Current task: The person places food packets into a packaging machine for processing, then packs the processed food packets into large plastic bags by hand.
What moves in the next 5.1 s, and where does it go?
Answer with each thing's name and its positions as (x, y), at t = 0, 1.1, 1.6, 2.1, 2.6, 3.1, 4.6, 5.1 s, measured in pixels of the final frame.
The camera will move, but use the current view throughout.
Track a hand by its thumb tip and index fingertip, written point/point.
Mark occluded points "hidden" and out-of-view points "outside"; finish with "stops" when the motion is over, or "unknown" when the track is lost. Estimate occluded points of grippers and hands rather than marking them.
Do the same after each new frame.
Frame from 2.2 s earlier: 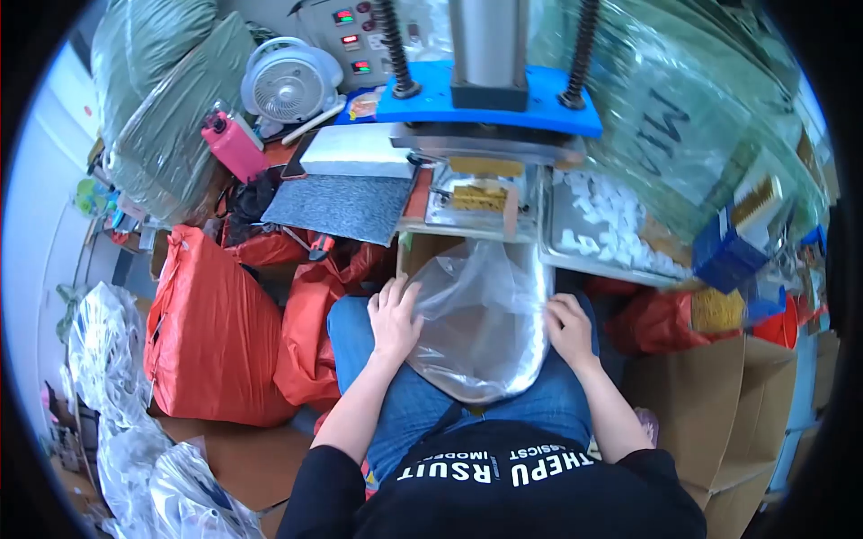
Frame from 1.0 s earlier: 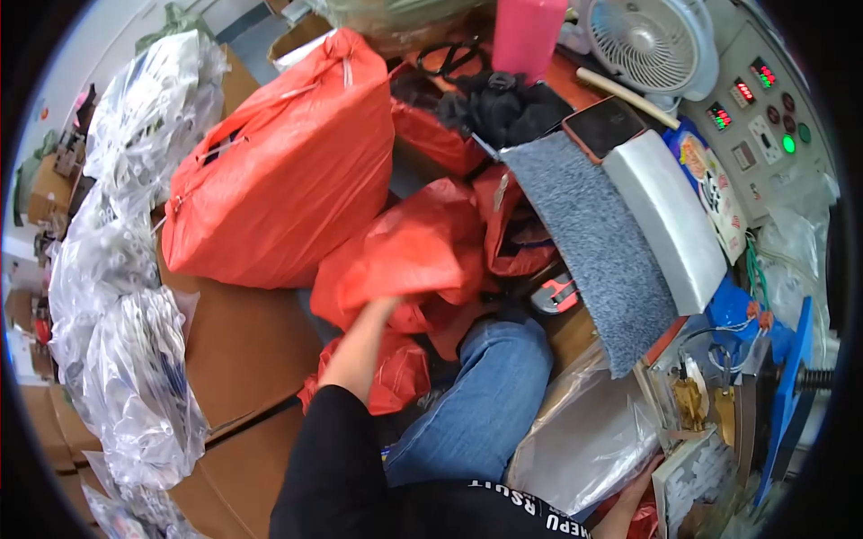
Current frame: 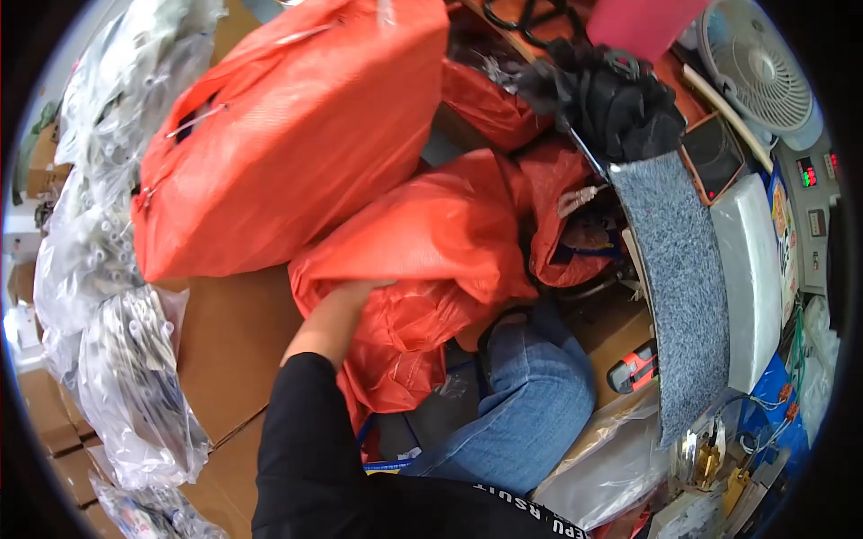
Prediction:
red woven sack: (415, 243) (421, 262) (426, 267) (427, 264) (426, 266) (420, 263) (479, 361) (479, 361)
left hand: (400, 252)/(396, 232) (397, 284)/(391, 270) (400, 282)/(395, 269) (399, 283)/(395, 271) (402, 283)/(398, 272) (406, 280)/(403, 268) outside outside/(432, 514)
right hand: (632, 472)/(641, 467) (631, 471)/(641, 465) (635, 468)/(645, 462) (636, 466)/(647, 460) (636, 468)/(648, 461) (636, 472)/(648, 464) outside (516, 533)/(540, 500)

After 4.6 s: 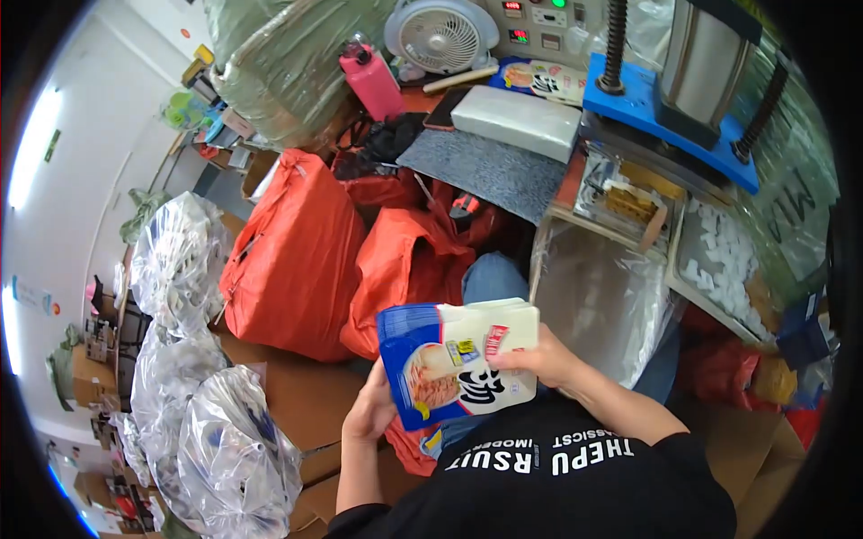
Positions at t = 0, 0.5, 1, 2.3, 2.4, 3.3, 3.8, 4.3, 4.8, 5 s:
stack of blue and white food pouches: (456, 361) (465, 345) (501, 142) (533, 115) stops
blue and white food pouch: hidden hidden hidden (559, 192) (596, 237) (638, 242) (634, 241) (634, 241) hidden hidden
blue and white food pouch: hidden hidden hidden hidden hidden hidden (524, 175) (631, 269) (631, 246) (627, 247)
white plastic spout: hidden hidden hidden hidden (711, 279) hidden hidden (664, 192) hidden hidden
white plastic spout: hidden hidden hidden hidden hidden hidden (709, 243) (679, 244) hidden hidden
left hand: (407, 400)/(402, 343) (447, 369)/(418, 344) (474, 151)/(464, 129) (534, 226)/(537, 214) (566, 266)/(570, 252) (621, 222)/(620, 224) (523, 231)/(533, 199) (608, 284)/(606, 275) (617, 220)/(616, 222) (612, 213)/(612, 216)
right hand: (493, 362)/(483, 337) (495, 338)/(498, 311) (603, 367)/(600, 346) (719, 287)/(723, 276) (715, 286)/(714, 278) (710, 277)/(708, 256) (708, 251)/(711, 240) (686, 254)/(686, 235) (707, 254)/(705, 242) (690, 249)/(692, 238)

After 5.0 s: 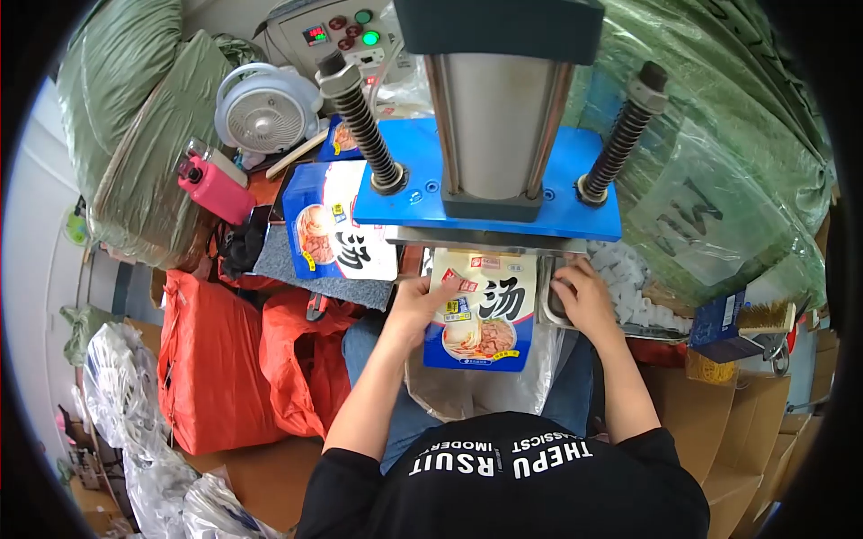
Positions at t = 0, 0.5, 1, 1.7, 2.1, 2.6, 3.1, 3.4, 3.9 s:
blue and white food pouch: hidden (359, 281) (474, 379) (482, 294) (482, 294) hidden hidden hidden hidden
blue and white food pouch: hidden hidden hidden (360, 269) (438, 323) (481, 315) (479, 308) (479, 308) hidden
blue and white food pouch: hidden hidden hidden hidden hidden hidden (357, 260) (368, 287) (483, 353)
white plastic spout: hidden (566, 290) (500, 322) hidden hidden hidden hidden hidden hidden
white plastic spout: hidden hidden hidden (586, 259) (508, 330) (484, 250) hidden hidden hidden
white plastic spout: hidden hidden hidden hidden hidden hidden (580, 267) (541, 307) (497, 287)
left hand: (453, 283)/(456, 281) (359, 313)/(361, 299) (471, 371)/(470, 360) (375, 328)/(369, 292) (426, 353)/(426, 339) (467, 295)/(468, 291) (377, 318)/(370, 277) (367, 315)/(366, 303) (471, 342)/(470, 337)
right hand: (560, 284)/(561, 270) (565, 295)/(560, 284) (510, 340)/(505, 306) (582, 262)/(584, 248) (520, 333)/(517, 316) (565, 297)/(566, 267) (579, 271)/(582, 255) (557, 295)/(553, 285) (524, 323)/(519, 288)

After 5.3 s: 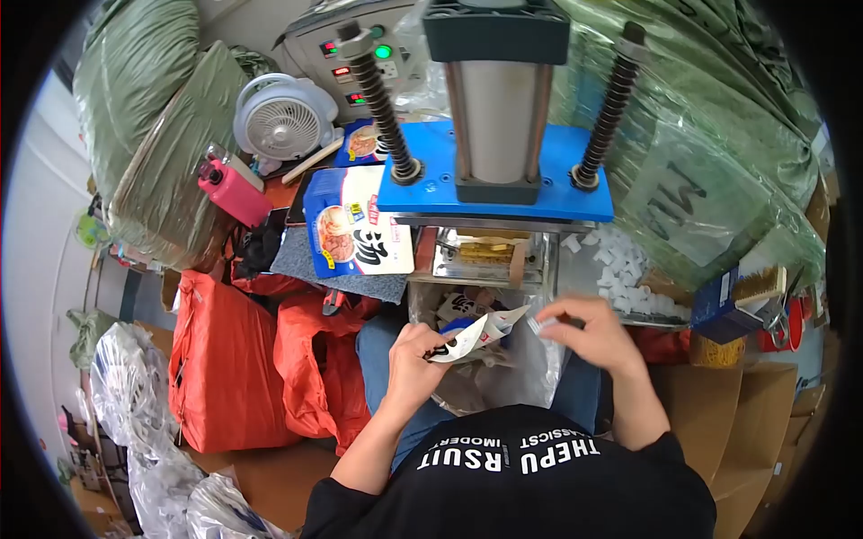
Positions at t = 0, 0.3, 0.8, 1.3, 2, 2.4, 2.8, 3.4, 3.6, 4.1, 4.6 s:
blue and white food pouch: (475, 337) (497, 359) (491, 301) (487, 299) hidden hidden hidden hidden hidden hidden hidden
blue and white food pouch: hidden hidden hidden (376, 266) (491, 305) (490, 299) (490, 299) hidden hidden hidden hidden
blue and white food pouch: hidden hidden hidden hidden hidden hidden (376, 257) (492, 332) (489, 288) (494, 275) (494, 275)
blue and white food pouch: hidden hidden hidden hidden hidden hidden hidden hidden hidden (383, 266) (468, 331)
white plastic spout: hidden hidden hidden (569, 269) (493, 243) hidden hidden hidden hidden hidden hidden
white plastic spout: hidden hidden hidden hidden hidden hidden (572, 257) (512, 294) hidden hidden hidden
white plastic spout: hidden hidden hidden hidden hidden hidden hidden hidden hidden (589, 256) (503, 320)
left hand: (456, 349)/(448, 345) (485, 361)/(483, 358) (479, 276)/(478, 273) (374, 292)/(377, 280) (475, 284)/(477, 284) (382, 254)/(358, 225) (376, 294)/(376, 285) (481, 346)/(481, 339) (477, 284)/(477, 280) (392, 313)/(390, 282) (461, 353)/(461, 338)
right hand: (543, 330)/(543, 319) (518, 336)/(507, 305) (569, 249)/(572, 233) (574, 271)/(571, 264) (587, 298)/(584, 276) (578, 279)/(574, 258) (574, 265)/(573, 254) (525, 310)/(516, 283) (576, 252)/(578, 231) (580, 252)/(582, 243) (510, 327)/(506, 314)

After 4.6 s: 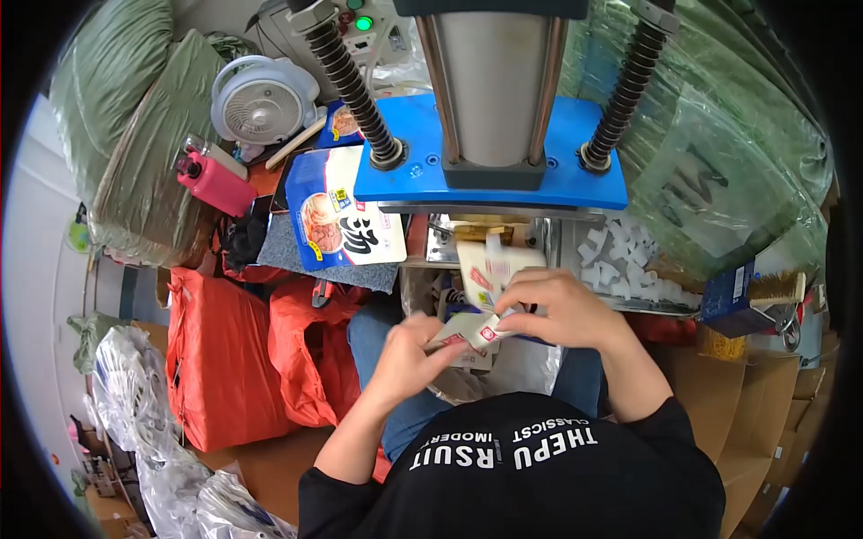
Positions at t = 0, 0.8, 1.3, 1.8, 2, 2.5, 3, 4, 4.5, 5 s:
blue and white food pouch: (462, 331) (495, 284) (495, 284) hidden hidden hidden hidden hidden hidden hidden
blue and white food pouch: hidden hidden (421, 295) (489, 302) (489, 288) (487, 288) hidden hidden hidden hidden
blue and white food pouch: hidden hidden hidden hidden hidden (370, 258) (495, 350) (486, 288) hidden hidden
blue and white food pouch: hidden hidden hidden hidden hidden hidden hidden (367, 263) (496, 337) (499, 283)
white plastic spout: hidden hidden (535, 291) (493, 232) hidden hidden hidden hidden hidden hidden
white plastic spout: hidden hidden hidden hidden hidden (572, 251) (517, 300) hidden hidden hidden
white plastic spout: hidden hidden hidden hidden hidden hidden hidden (552, 278) (508, 270) hidden
left hand: (457, 349)/(457, 332) (373, 246)/(340, 214) (412, 325)/(409, 312) (471, 289)/(473, 284) (468, 264)/(470, 263) (366, 291)/(363, 280) (474, 352)/(476, 350) (372, 295)/(371, 281) (479, 322)/(480, 319) (390, 250)/(370, 225)
right hand: (509, 325)/(505, 310) (582, 239)/(586, 228) (539, 286)/(545, 277) (571, 254)/(577, 224) (590, 231)/(594, 214) (581, 246)/(577, 238) (513, 316)/(507, 291) (560, 273)/(559, 258) (554, 293)/(553, 255) (582, 237)/(585, 224)

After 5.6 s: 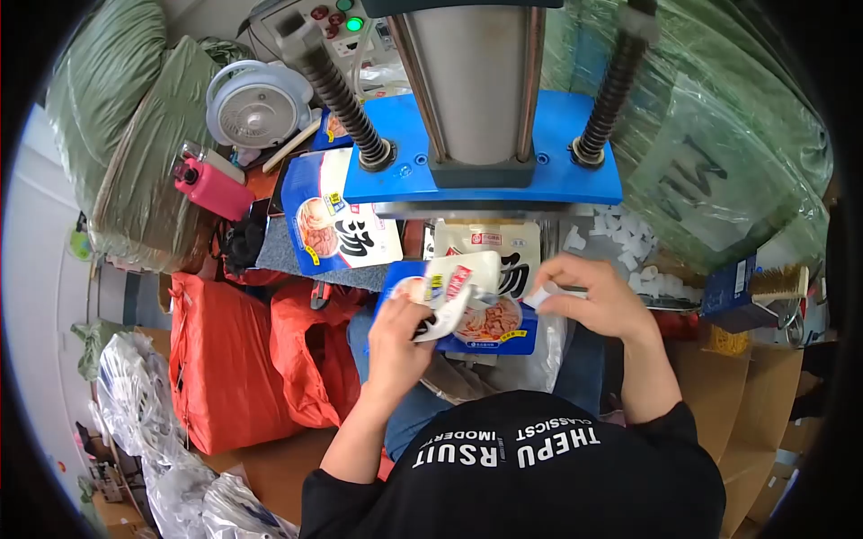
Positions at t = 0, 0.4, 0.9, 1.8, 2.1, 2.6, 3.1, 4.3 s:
blue and white food pouch: (437, 294) (502, 354) (483, 286) (479, 312) hidden hidden hidden hidden
blue and white food pouch: hidden hidden hidden (474, 350) (494, 334) (475, 294) (472, 295) hidden
blue and white food pouch: hidden hidden hidden hidden hidden hidden (350, 271) (479, 318)
white plastic spout: hidden hidden hidden (509, 329) (502, 264) hidden hidden hidden
left hand: (435, 324)/(428, 312) (488, 356)/(490, 344) (447, 260)/(441, 248) (457, 350)/(457, 335) (473, 315)/(475, 313) (464, 269)/(451, 252) (373, 297)/(366, 287) (463, 296)/(465, 290)
right hand: (546, 304)/(539, 285) (526, 316)/(520, 290) (556, 244)/(557, 234) (515, 340)/(506, 320) (539, 294)/(543, 251) (601, 235)/(597, 215) (602, 216)/(603, 195) (562, 280)/(557, 262)

